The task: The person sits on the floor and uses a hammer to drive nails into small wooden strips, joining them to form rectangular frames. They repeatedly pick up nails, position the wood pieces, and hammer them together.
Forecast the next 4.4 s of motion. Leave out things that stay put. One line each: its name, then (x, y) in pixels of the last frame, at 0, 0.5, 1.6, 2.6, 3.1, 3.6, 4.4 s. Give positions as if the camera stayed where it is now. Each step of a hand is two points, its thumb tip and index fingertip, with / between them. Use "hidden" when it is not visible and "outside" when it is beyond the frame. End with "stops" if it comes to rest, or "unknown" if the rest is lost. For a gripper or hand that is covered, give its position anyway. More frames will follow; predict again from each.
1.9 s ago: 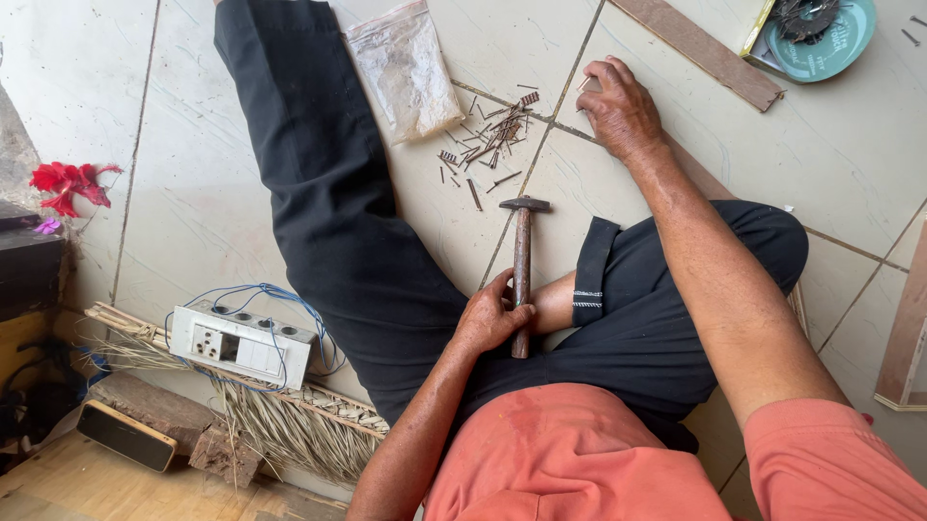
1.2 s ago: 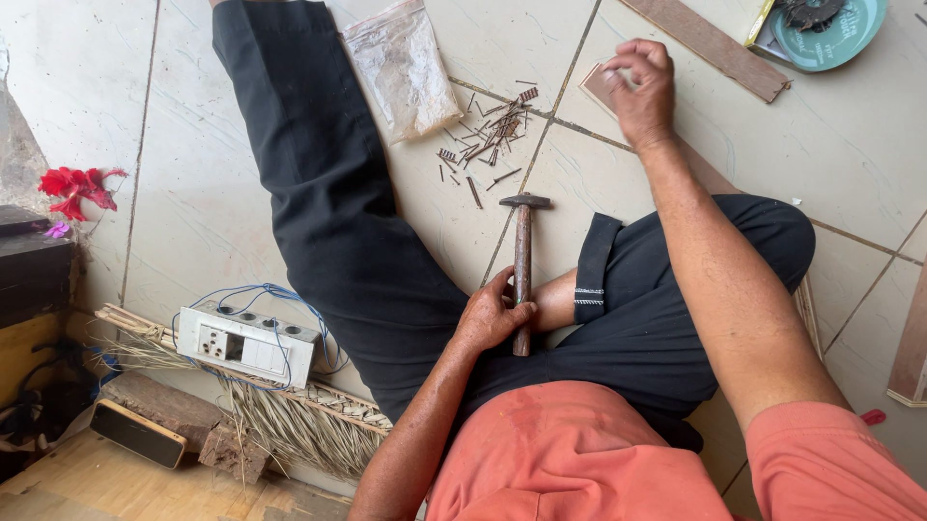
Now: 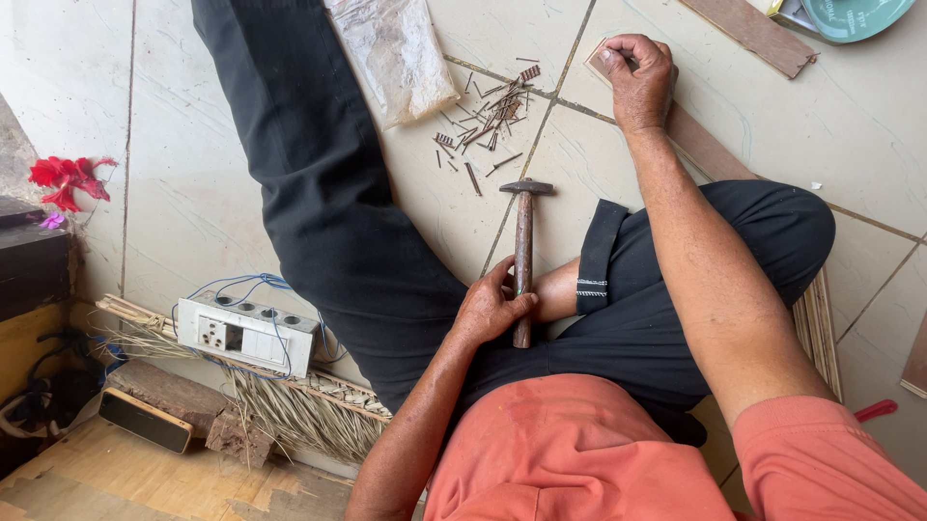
hammer with wooden handle: (524, 255) (523, 256) (512, 225) (552, 103) (560, 97) (536, 87) (504, 239)
small nail: (608, 54) (602, 52) (589, 58) hidden hidden hidden hidden
left hand: (535, 301)/(510, 256) (534, 301)/(510, 256) (518, 284)/(503, 248) (545, 166)/(523, 132) (547, 174)/(527, 137) (537, 163)/(511, 123) (508, 286)/(497, 265)
right hand: (597, 42)/(603, 36) (595, 42)/(600, 37) (587, 51)/(601, 10) (582, 46)/outside (584, 81)/(608, 41) (583, 81)/(607, 43) (528, 111)/(524, 97)

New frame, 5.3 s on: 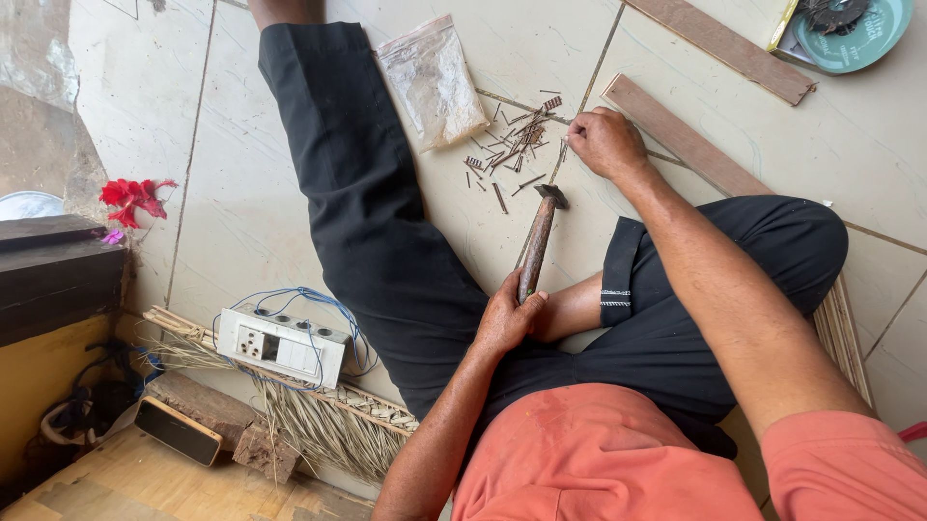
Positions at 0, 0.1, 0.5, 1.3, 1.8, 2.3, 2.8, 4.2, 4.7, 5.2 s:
hammer with wooden handle: (536, 246) (536, 246) (535, 245) (529, 246) (529, 247) (533, 238) (590, 115) (584, 95) (558, 157) (534, 254)
small nail: hidden hidden (555, 119) (628, 78) (618, 81) (612, 84) (610, 84) hidden hidden hidden
left hand: (546, 294)/(525, 268) (545, 294)/(526, 268) (542, 293)/(525, 267) (538, 295)/(521, 272) (537, 294)/(518, 272) (537, 285)/(519, 253) (579, 180)/(560, 140) (572, 176)/(553, 138) (551, 218)/(538, 191) (534, 300)/(533, 292)
right hand: (558, 138)/(566, 135) (553, 144)/(567, 140) (566, 148)/(573, 146) (618, 71)/(621, 67) (613, 74)/(616, 72) (609, 76)/(613, 68) (608, 76)/(629, 37) (643, 93)/(665, 25) (634, 83)/(656, 26) (645, 144)/(656, 99)

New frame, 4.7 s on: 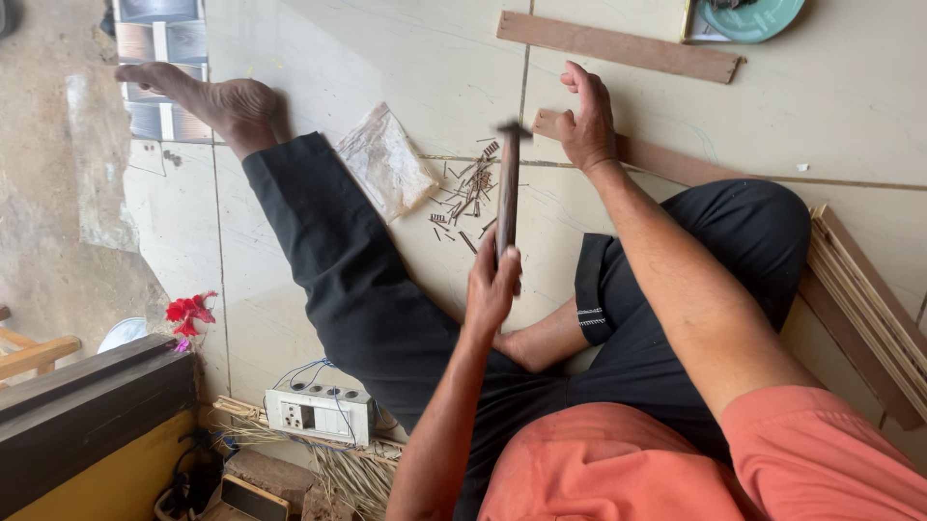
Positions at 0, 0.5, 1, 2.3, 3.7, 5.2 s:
hammer with wooden handle: (508, 195) (519, 285) (520, 278) (516, 277) (522, 273) (524, 277)
flat wooden strip: (646, 156) (642, 145) (667, 142) (659, 122) (641, 141) (624, 143)
left hand: (514, 252)/(502, 228) (527, 329)/(530, 321) (533, 319)/(535, 310) (528, 318)/(530, 308) (535, 318)/(535, 305) (540, 321)/(540, 311)
right hand: (563, 108)/(563, 56) (601, 155)/(599, 111) (622, 153)/(614, 109) (706, 85)/(702, 101) (607, 154)/(590, 105) (508, 170)/(503, 166)

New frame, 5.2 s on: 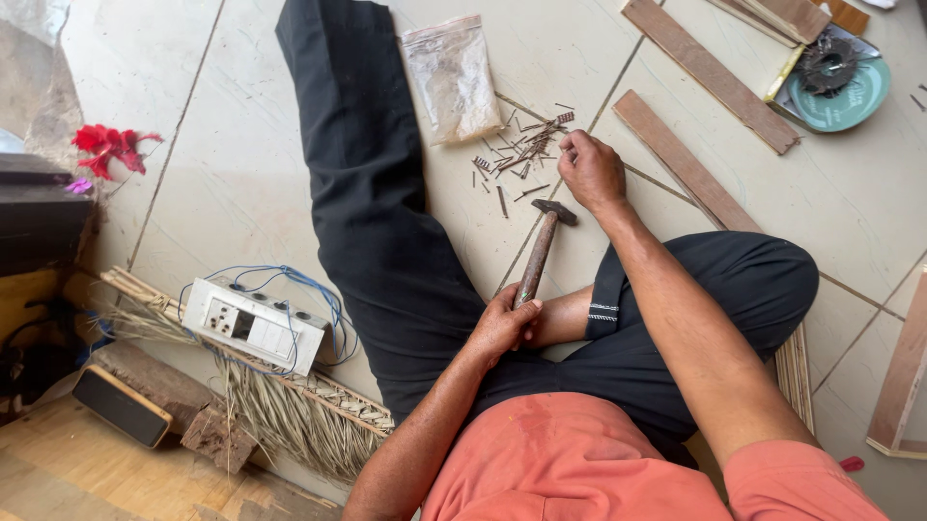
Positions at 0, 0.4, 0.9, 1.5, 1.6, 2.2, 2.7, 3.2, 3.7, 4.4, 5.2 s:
flat wooden strip: (687, 168) (699, 179) (694, 181) (699, 187) (698, 186) (707, 193) (704, 190) (701, 188) (707, 185) (714, 183) (706, 191)
small nail: (562, 143) hidden hidden hidden hidden (672, 121) (649, 122) (626, 121) (621, 124) stops
right hand: (565, 147)/(561, 141) (626, 121)/(646, 96) (609, 136)/(640, 100) (615, 150)/(642, 114) (616, 151)/(644, 114) (662, 119)/(671, 102) (643, 117)/(644, 114) (620, 110)/(627, 107) (616, 113)/(624, 111) (611, 125)/(622, 114) (620, 128)/(620, 121)

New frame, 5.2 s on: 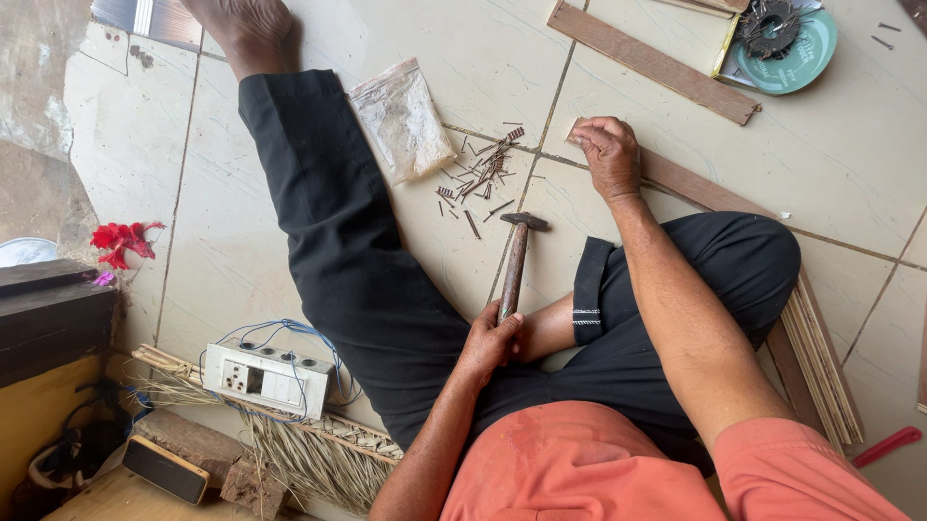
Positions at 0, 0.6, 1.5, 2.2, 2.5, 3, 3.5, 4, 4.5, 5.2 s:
hammer with wooden handle: (514, 268) (514, 268) (514, 268) (547, 183) (551, 173) (538, 167) (554, 173) (552, 174) (547, 175) (514, 263)
left hand: (521, 314)/(516, 300) (521, 315)/(514, 301) (521, 317)/(514, 301) (550, 234)/(531, 213) (551, 228)/(531, 206) (541, 223)/(520, 199) (549, 224)/(534, 205) (547, 234)/(532, 207) (542, 220)/(526, 201) (518, 307)/(517, 303)
right hand: (574, 131)/(572, 125) (576, 122)/(581, 112) (578, 122)/(578, 121) (573, 126)/(580, 98) (571, 125)/(580, 98) (577, 128)/(585, 94) (597, 127)/(607, 74) (598, 127)/(608, 75) (596, 124)/(606, 71) (523, 126)/(526, 123)

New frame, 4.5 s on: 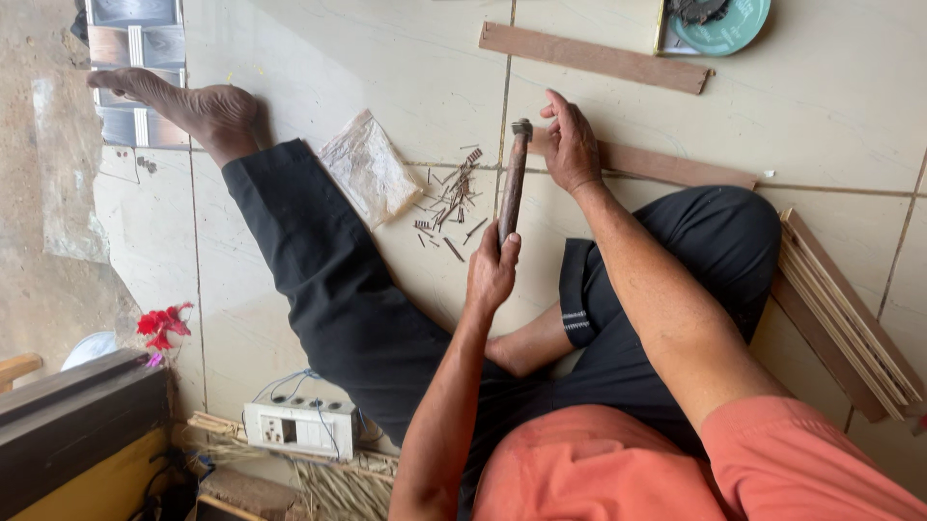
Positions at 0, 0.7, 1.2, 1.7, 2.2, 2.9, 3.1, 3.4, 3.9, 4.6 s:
hammer with wooden handle: (513, 188) (504, 276) (507, 271) (506, 271) (504, 271) (503, 271) (502, 264) (509, 197) (517, 167) (509, 158)
left hand: (516, 232)/(501, 215) (515, 319)/(517, 315) (522, 311)/(521, 310) (521, 312)/(520, 310) (520, 314)/(517, 313) (519, 315)/(515, 312) (514, 312)/(501, 297) (517, 256)/(496, 234) (518, 225)/(496, 198) (511, 220)/(488, 192)
right hand: (550, 128)/(543, 78) (484, 145)/(485, 142) (473, 142)/(481, 141) (531, 113)/(529, 105) (532, 113)/(534, 110) (532, 117)/(535, 112) (531, 121)/(532, 112) (530, 123)/(527, 103) (528, 120)/(532, 98) (558, 121)/(556, 62)

